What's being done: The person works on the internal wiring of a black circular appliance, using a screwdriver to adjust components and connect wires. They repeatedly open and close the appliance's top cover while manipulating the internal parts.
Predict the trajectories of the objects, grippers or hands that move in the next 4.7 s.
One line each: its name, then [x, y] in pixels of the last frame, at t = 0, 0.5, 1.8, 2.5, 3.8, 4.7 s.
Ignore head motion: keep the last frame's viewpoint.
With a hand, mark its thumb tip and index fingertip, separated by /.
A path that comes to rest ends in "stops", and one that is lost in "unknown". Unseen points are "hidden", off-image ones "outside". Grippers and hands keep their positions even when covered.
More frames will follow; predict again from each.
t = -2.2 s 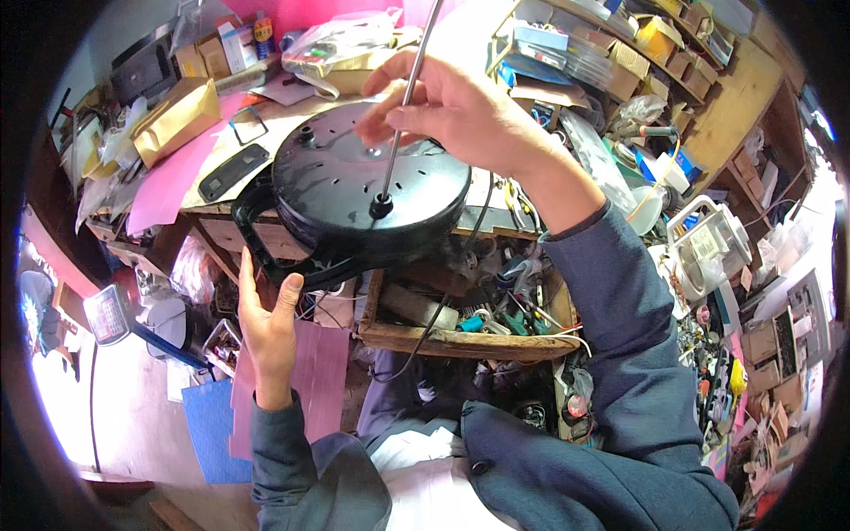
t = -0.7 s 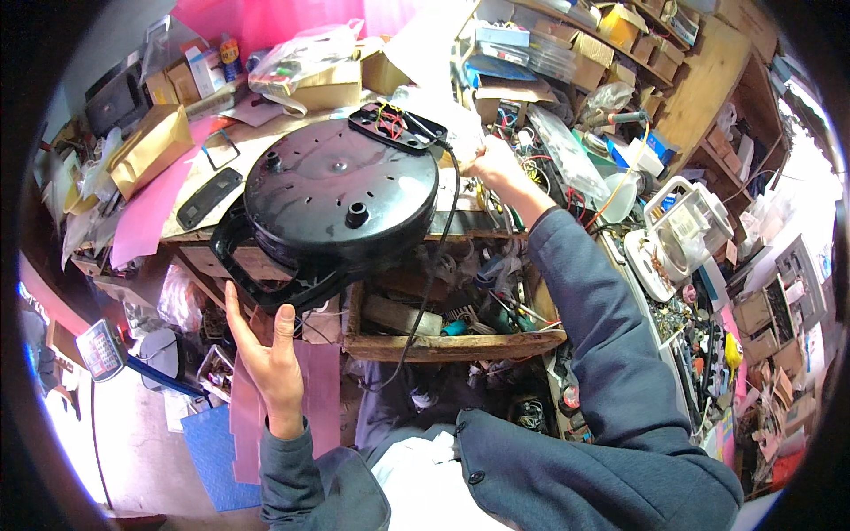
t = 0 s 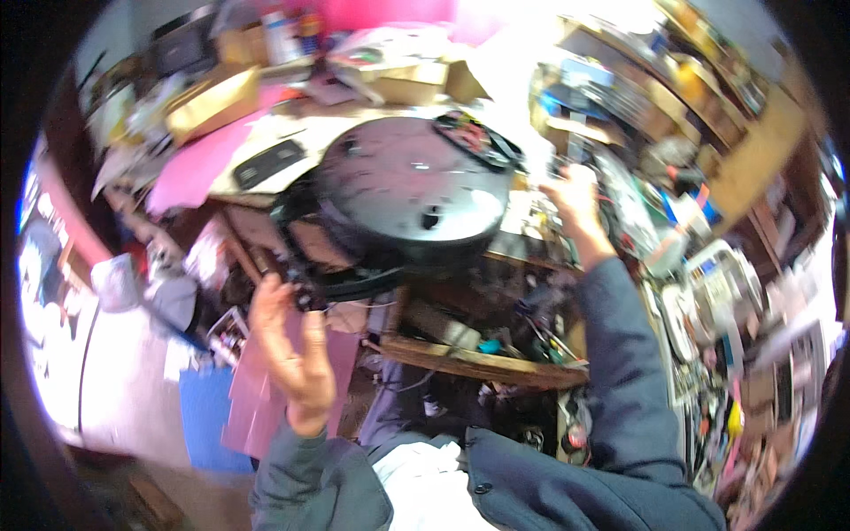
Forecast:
long screwdriver with black handle: [576, 166] [413, 142] [416, 132] [389, 152] outside [366, 7]
left hand: [306, 319]/[270, 287] [425, 355]/[410, 318] [339, 329]/[327, 316] [347, 333]/[339, 321] [307, 295]/[263, 269] [431, 308]/[403, 288]
right hand: [534, 183]/[553, 170] [418, 325]/[447, 277] [374, 151]/[372, 181] [341, 201]/[353, 209] outside [345, 25]/[356, 20]

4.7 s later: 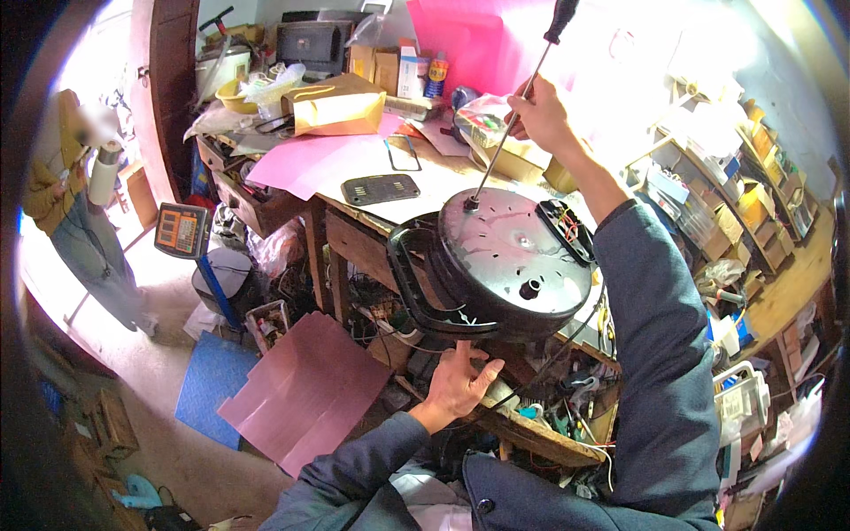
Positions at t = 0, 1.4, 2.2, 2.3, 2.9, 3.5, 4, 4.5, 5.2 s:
black round electric cooker: [502, 268] [500, 266] [497, 255] [500, 256] [490, 254] [481, 250] [506, 258] stops
long screwdriver with black handle: [529, 88] [518, 101] [648, 217] [650, 232] [617, 264] [576, 261] [616, 291] [591, 302] [650, 317]
left hand: [499, 365]/[477, 341] [492, 353]/[476, 338] [452, 286]/[468, 287] [440, 268]/[457, 271] [417, 199]/[422, 201] [425, 179]/[426, 195] [412, 189]/[408, 182] [516, 374]/[514, 357] [476, 366]/[479, 349]
right hand: [508, 97]/[517, 95] [496, 106]/[503, 110] [640, 170]/[636, 193] [636, 215]/[634, 225] [595, 277]/[600, 264] [565, 281]/[571, 269] [596, 274]/[601, 270] [527, 356]/[572, 340] [677, 289]/[651, 303]

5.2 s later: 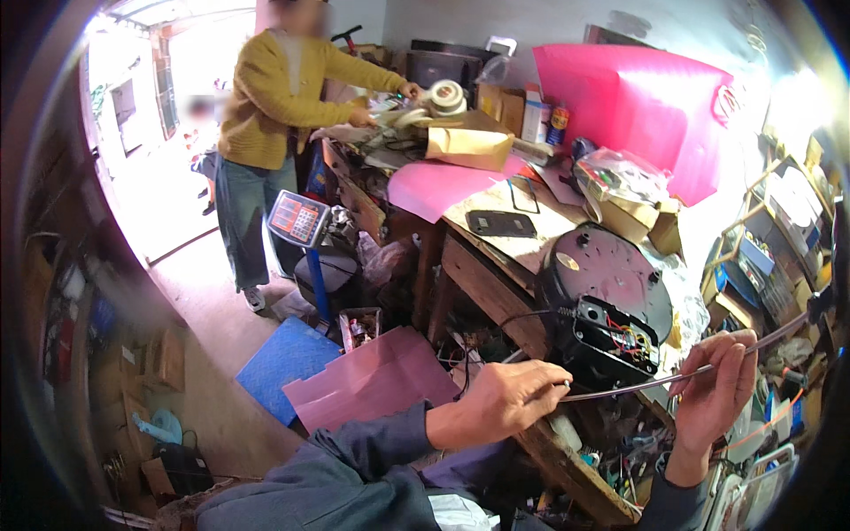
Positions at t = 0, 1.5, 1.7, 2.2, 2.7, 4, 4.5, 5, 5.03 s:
long screwdriver with black handle: [717, 365] [713, 382] [716, 381] [723, 362] [748, 351] [724, 260] [709, 263] stops
left hand: [559, 391]/[566, 376] [545, 400]/[561, 388] [545, 398]/[556, 389] [554, 401]/[563, 395] [588, 399]/[602, 383] [574, 447]/[579, 429] [570, 441]/[575, 425] [572, 431]/[577, 409] [572, 430]/[577, 408]
right hand: [742, 340]/[720, 353] [764, 365]/[739, 367] [764, 368]/[735, 367] [733, 345]/[723, 338] [776, 322]/[767, 320] [717, 251]/[712, 248] [705, 247]/[702, 253] [699, 251]/[698, 252] [698, 250]/[697, 252]

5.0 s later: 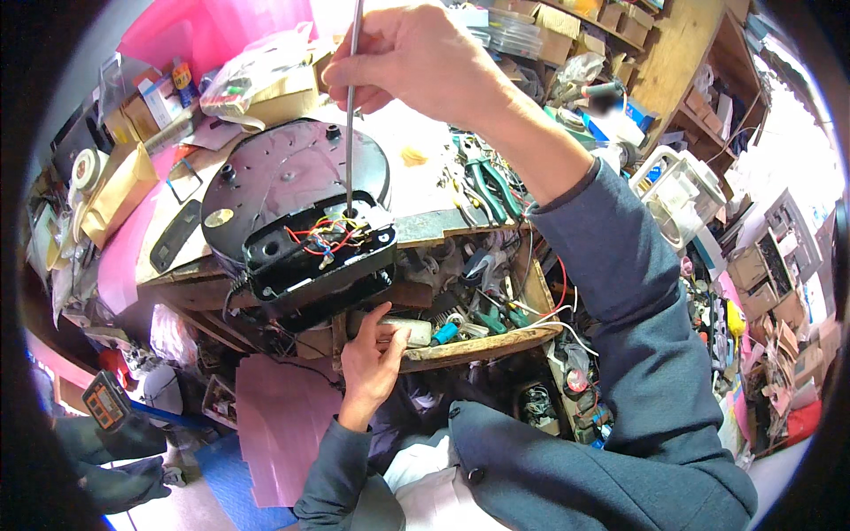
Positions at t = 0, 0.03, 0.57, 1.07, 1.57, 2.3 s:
long screwdriver with black handle: [353, 64] [352, 64] [449, 83] [470, 82] [444, 109] [445, 137]
left hand: [406, 331]/[389, 307] [405, 331]/[389, 307] [415, 335]/[399, 315] [420, 339]/[403, 320] [416, 343]/[398, 320] [326, 302]/[342, 294]
right hand: [324, 73]/[329, 74] [322, 74]/[327, 75] [407, 73]/[415, 64] [446, 89]/[462, 86] [428, 120]/[439, 115] [453, 166]/[446, 152]

